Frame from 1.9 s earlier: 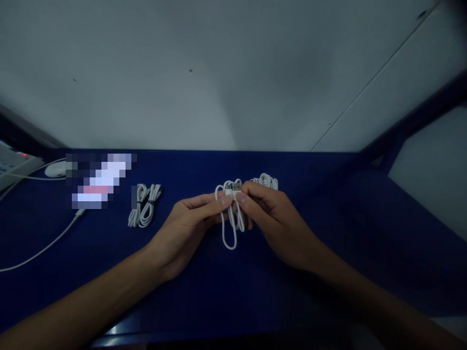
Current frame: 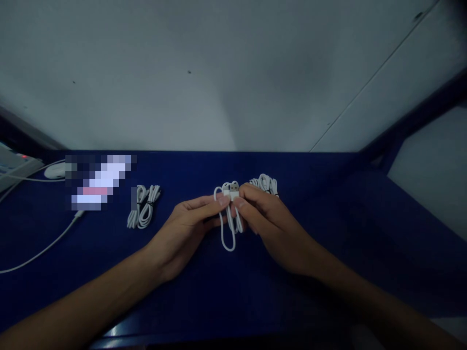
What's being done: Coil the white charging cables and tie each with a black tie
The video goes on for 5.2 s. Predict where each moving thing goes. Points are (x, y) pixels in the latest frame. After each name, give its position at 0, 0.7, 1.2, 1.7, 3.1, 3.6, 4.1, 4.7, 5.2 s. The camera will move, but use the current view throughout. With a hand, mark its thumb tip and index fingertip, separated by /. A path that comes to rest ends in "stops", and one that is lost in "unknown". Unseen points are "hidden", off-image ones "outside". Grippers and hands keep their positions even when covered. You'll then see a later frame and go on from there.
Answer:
left hand: (227, 198)/(237, 201) (226, 198)/(237, 202) (226, 198)/(238, 201) (226, 199)/(237, 203) (225, 200)/(233, 195) (228, 198)/(232, 194) (227, 196)/(228, 196) (227, 199)/(231, 198) (228, 199)/(236, 200)
right hand: (235, 200)/(248, 223) (235, 200)/(246, 225) (235, 200)/(247, 225) (234, 200)/(239, 223) (225, 205)/(228, 211) (228, 202)/(230, 213) (228, 206)/(227, 221) (229, 202)/(239, 225) (233, 202)/(236, 223)

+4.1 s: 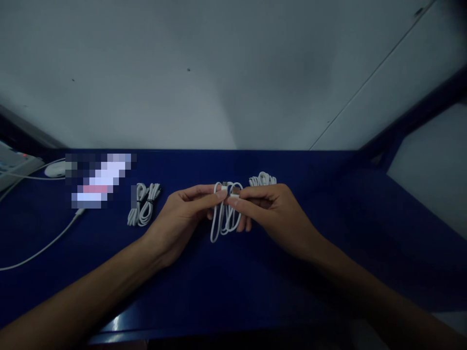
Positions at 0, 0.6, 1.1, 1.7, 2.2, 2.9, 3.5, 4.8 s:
left hand: (227, 192)/(227, 192) (227, 195)/(231, 194) (227, 195)/(235, 196) (229, 197)/(234, 198) stops
right hand: (227, 201)/(226, 216) (229, 198)/(238, 220) (232, 197)/(235, 218) (232, 195)/(237, 218) (234, 196)/(240, 219) (234, 197)/(245, 219) (233, 198)/(247, 218) (234, 197)/(242, 219)

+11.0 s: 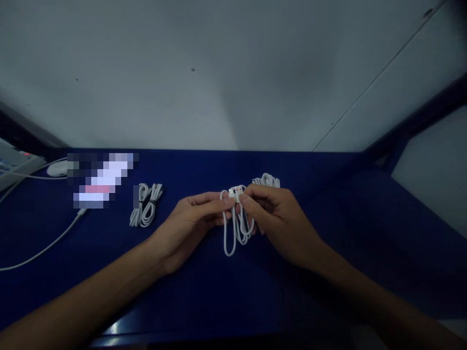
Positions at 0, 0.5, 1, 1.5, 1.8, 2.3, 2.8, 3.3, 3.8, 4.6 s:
white USB charging cable: (237, 218) (235, 210) (236, 208) (235, 205) (236, 206) (237, 206) (234, 201) (227, 200) (227, 202) (225, 198)
left hand: (232, 202)/(239, 202) (238, 200)/(240, 197) (237, 202)/(235, 195) (227, 193)/(230, 186) (233, 194)/(241, 190) (235, 197)/(243, 200) (226, 190)/(230, 191) (220, 183)/(230, 184) (222, 181)/(239, 180) (220, 180)/(237, 175)
right hand: (238, 199)/(243, 220) (236, 194)/(244, 211) (245, 181)/(236, 202) (247, 182)/(231, 202) (247, 179)/(248, 222) (243, 189)/(243, 221) (246, 181)/(231, 199) (242, 184)/(234, 185) (238, 192)/(232, 185) (240, 191)/(238, 185)

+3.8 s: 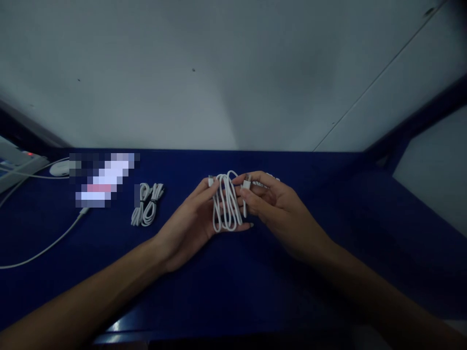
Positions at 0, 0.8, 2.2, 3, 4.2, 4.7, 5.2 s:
white USB charging cable: (228, 201) (226, 197) (224, 195) (225, 196) (232, 192) (231, 189) (232, 188)
left hand: (222, 180)/(239, 179) (221, 179)/(238, 175) (209, 174)/(228, 166) (214, 175)/(230, 167) (224, 184)/(236, 177) (213, 179)/(225, 179) (218, 181)/(226, 178)
right hand: (238, 191)/(232, 184) (240, 190)/(239, 185) (246, 182)/(247, 177) (243, 185)/(238, 188) (252, 175)/(258, 184) (252, 174)/(255, 182) (256, 174)/(262, 181)

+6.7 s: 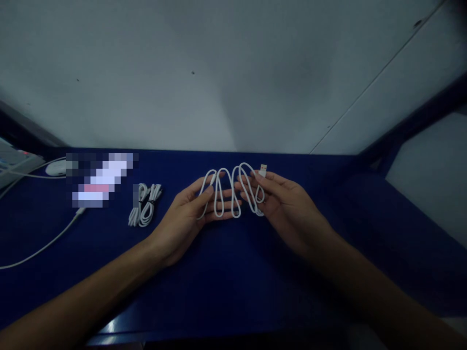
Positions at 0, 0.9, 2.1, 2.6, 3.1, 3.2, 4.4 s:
left hand: (220, 187)/(228, 174) (227, 192)/(233, 177) (224, 185)/(231, 181) (213, 180)/(217, 181) (211, 178)/(221, 174) (212, 179)/(222, 176) (206, 177)/(217, 173)
right hand: (255, 172)/(250, 175) (244, 184)/(235, 185) (253, 173)/(249, 178) (259, 169)/(255, 176) (261, 170)/(261, 174) stops

